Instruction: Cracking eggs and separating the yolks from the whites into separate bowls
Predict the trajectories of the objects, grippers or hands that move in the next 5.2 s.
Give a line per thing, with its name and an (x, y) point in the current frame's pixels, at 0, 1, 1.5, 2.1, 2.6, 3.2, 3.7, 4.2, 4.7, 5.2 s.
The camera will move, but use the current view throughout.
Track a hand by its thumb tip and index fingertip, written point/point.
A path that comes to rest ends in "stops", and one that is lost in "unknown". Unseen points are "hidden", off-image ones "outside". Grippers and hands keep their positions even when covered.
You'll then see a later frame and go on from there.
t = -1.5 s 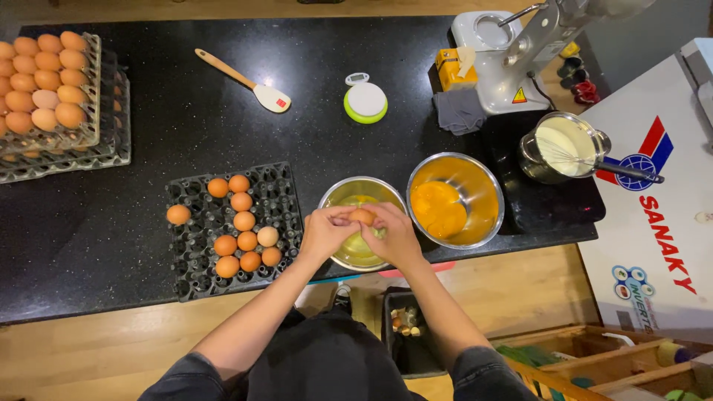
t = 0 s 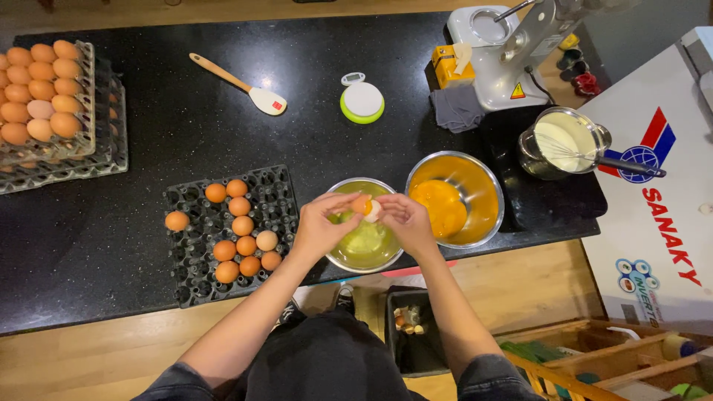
brown egg: (367, 207) (368, 202) (352, 197) (360, 202) (359, 208) (365, 206) (363, 206) (367, 210) (381, 213) (444, 209)
left hand: (366, 219)/(362, 194) (360, 209)/(354, 188) (346, 205)/(341, 188) (344, 205)/(343, 188) (349, 213)/(351, 198) (346, 206)/(347, 196) (349, 208)/(348, 196) (350, 208)/(351, 200) (362, 203)/(367, 199) (425, 199)/(428, 190)
right hand: (377, 216)/(378, 198) (381, 202)/(384, 188) (387, 209)/(387, 197) (378, 205)/(376, 196) (370, 206)/(367, 196) (387, 205)/(381, 197) (379, 204)/(374, 197) (385, 209)/(378, 203) (404, 221)/(399, 214) (463, 223)/(460, 216)

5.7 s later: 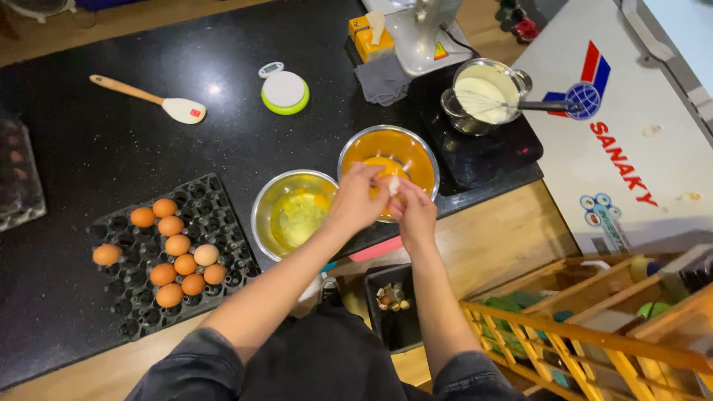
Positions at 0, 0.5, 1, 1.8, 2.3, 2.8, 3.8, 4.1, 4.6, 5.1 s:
brown egg: (392, 185) (430, 270) hidden hidden hidden hidden hidden hidden hidden hidden
pale beige egg: (206, 254) (205, 254) (205, 255) (333, 227) (316, 224) (298, 220) (291, 218) (291, 213) (284, 207) (292, 206)
left hand: (384, 186)/(385, 169) (234, 237)/(241, 213) (189, 266)/(186, 236) (280, 259)/(263, 217) (282, 245)/(281, 229) (276, 235)/(271, 221) (274, 224)/(271, 214) (267, 224)/(266, 207) (258, 216)/(256, 199) (259, 210)/(255, 193)
right hand: (399, 187)/(399, 177) (437, 269)/(436, 273) (367, 240)/(364, 233) (315, 240)/(316, 217) (299, 232)/(305, 210) (288, 234)/(293, 213) (288, 224)/(289, 207) (289, 219)/(292, 198) (296, 210)/(293, 191) (303, 204)/(294, 194)

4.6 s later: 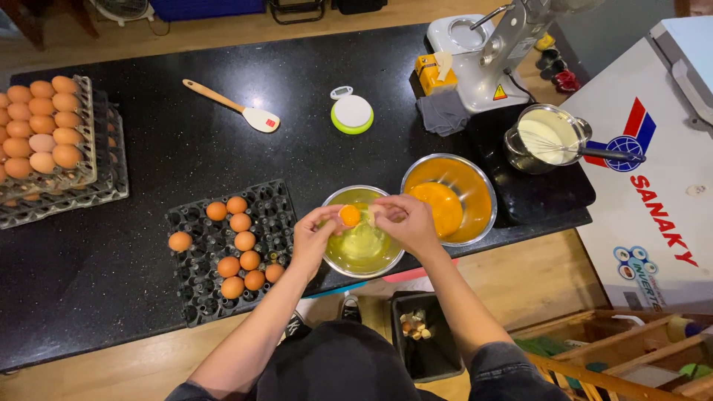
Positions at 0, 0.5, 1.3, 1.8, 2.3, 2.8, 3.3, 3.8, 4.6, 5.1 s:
pale beige egg: (353, 216) (359, 215) (364, 203) (357, 207) (358, 209) (362, 210) (346, 249) (330, 255) (359, 217) (398, 213)
left hand: (341, 220)/(340, 205) (346, 214)/(345, 198) (350, 208)/(348, 193) (347, 210)/(342, 195) (344, 212)/(339, 196) (336, 216)/(336, 201) (329, 221)/(329, 204) (317, 223)/(317, 208) (356, 222)/(356, 208) (393, 217)/(397, 205)
right hand: (377, 219)/(375, 201) (378, 214)/(369, 205) (388, 201)/(382, 194) (370, 197)/(371, 195) (375, 207)/(369, 197) (375, 203)/(369, 194) (350, 241)/(343, 234) (332, 247)/(327, 241) (427, 201)/(435, 193) (403, 212)/(402, 213)

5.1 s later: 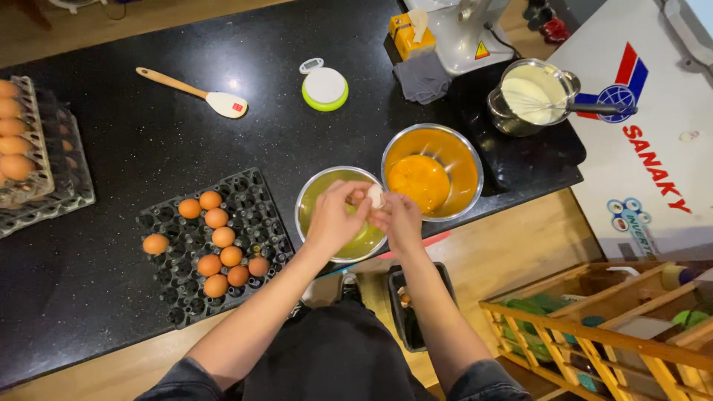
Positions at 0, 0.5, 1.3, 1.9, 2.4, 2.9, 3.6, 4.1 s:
brown egg: (258, 266) (289, 259) (342, 245) (375, 234) (369, 227) (341, 221) (338, 219) (338, 207)
left hand: (369, 203)/(372, 190) (275, 252)/(273, 227) (345, 257)/(326, 219) (334, 241)/(321, 225) (332, 234)/(331, 219) (337, 235)/(331, 218) (331, 228)/(325, 214) (325, 216)/(320, 203)
right hand: (382, 194)/(382, 195) (438, 250)/(432, 260) (341, 269)/(350, 232) (376, 243)/(372, 227) (370, 240)/(363, 225) (342, 232)/(348, 213) (340, 228)/(341, 207) (347, 214)/(348, 192)

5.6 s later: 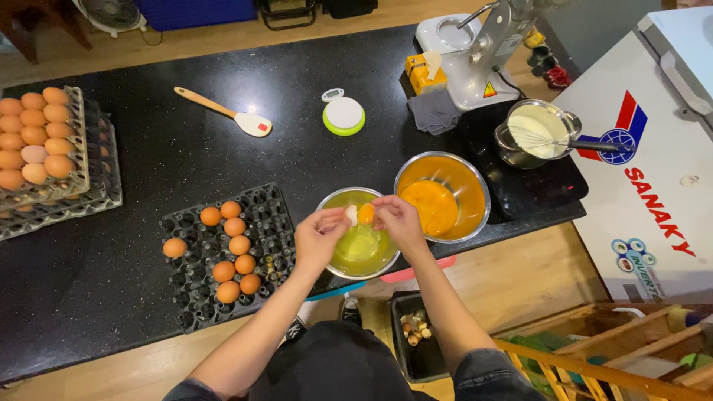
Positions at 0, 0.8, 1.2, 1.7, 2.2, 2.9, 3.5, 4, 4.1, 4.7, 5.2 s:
brown egg: (360, 214) (346, 209) (355, 212) (367, 211) (364, 228) (332, 257) (366, 228) (358, 219) (370, 213) (401, 245) (434, 319)
left hand: (350, 224)/(342, 210) (342, 215)/(336, 203) (352, 220)/(342, 202) (341, 224)/(335, 209) (344, 225)/(337, 212) (314, 235)/(306, 222) (319, 230)/(310, 220) (358, 225)/(351, 214) (370, 218)/(362, 207) (377, 247)/(367, 222) (251, 295)/(247, 273)
right hand: (378, 212)/(373, 202) (375, 215)/(375, 208) (371, 211)/(365, 201) (383, 210)/(377, 198) (375, 223)/(368, 217) (330, 248)/(327, 244) (376, 218)/(368, 214) (420, 196)/(426, 190) (421, 192)/(429, 189) (409, 230)/(403, 235) (476, 316)/(464, 325)

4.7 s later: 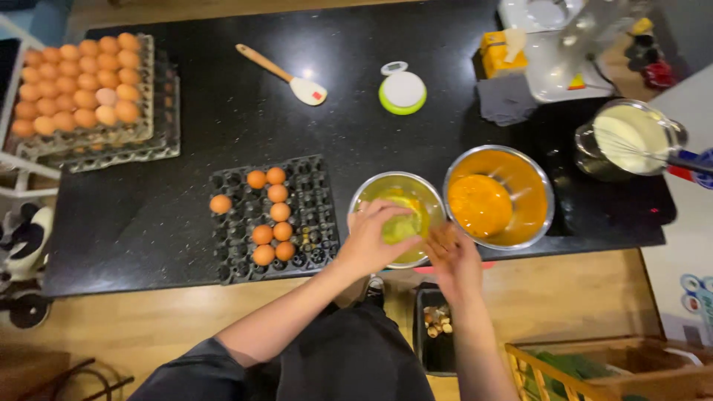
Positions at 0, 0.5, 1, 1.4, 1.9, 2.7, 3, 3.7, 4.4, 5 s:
brown egg: (442, 242) (462, 321) hidden hidden hidden hidden hidden hidden hidden hidden
brown egg: (284, 251) (285, 250) (356, 246) (424, 238) (407, 225) (390, 225) (388, 224) (393, 208) (397, 202) (400, 205)
left hand: (419, 244)/(413, 215) (284, 264)/(283, 241) (361, 259)/(349, 234) (391, 242)/(379, 228) (393, 240)/(396, 216) (386, 232)/(384, 217) (384, 230)/(381, 215) (381, 216)/(376, 199) (380, 209)/(377, 191) (376, 212)/(377, 194)
right hand: (455, 229)/(447, 232) (509, 329)/(494, 334) (385, 265)/(396, 238) (420, 249)/(426, 227) (406, 231)/(409, 213) (388, 234)/(393, 216) (389, 233)/(393, 214) (395, 221)/(403, 197) (408, 211)/(418, 193) (433, 207)/(427, 196)

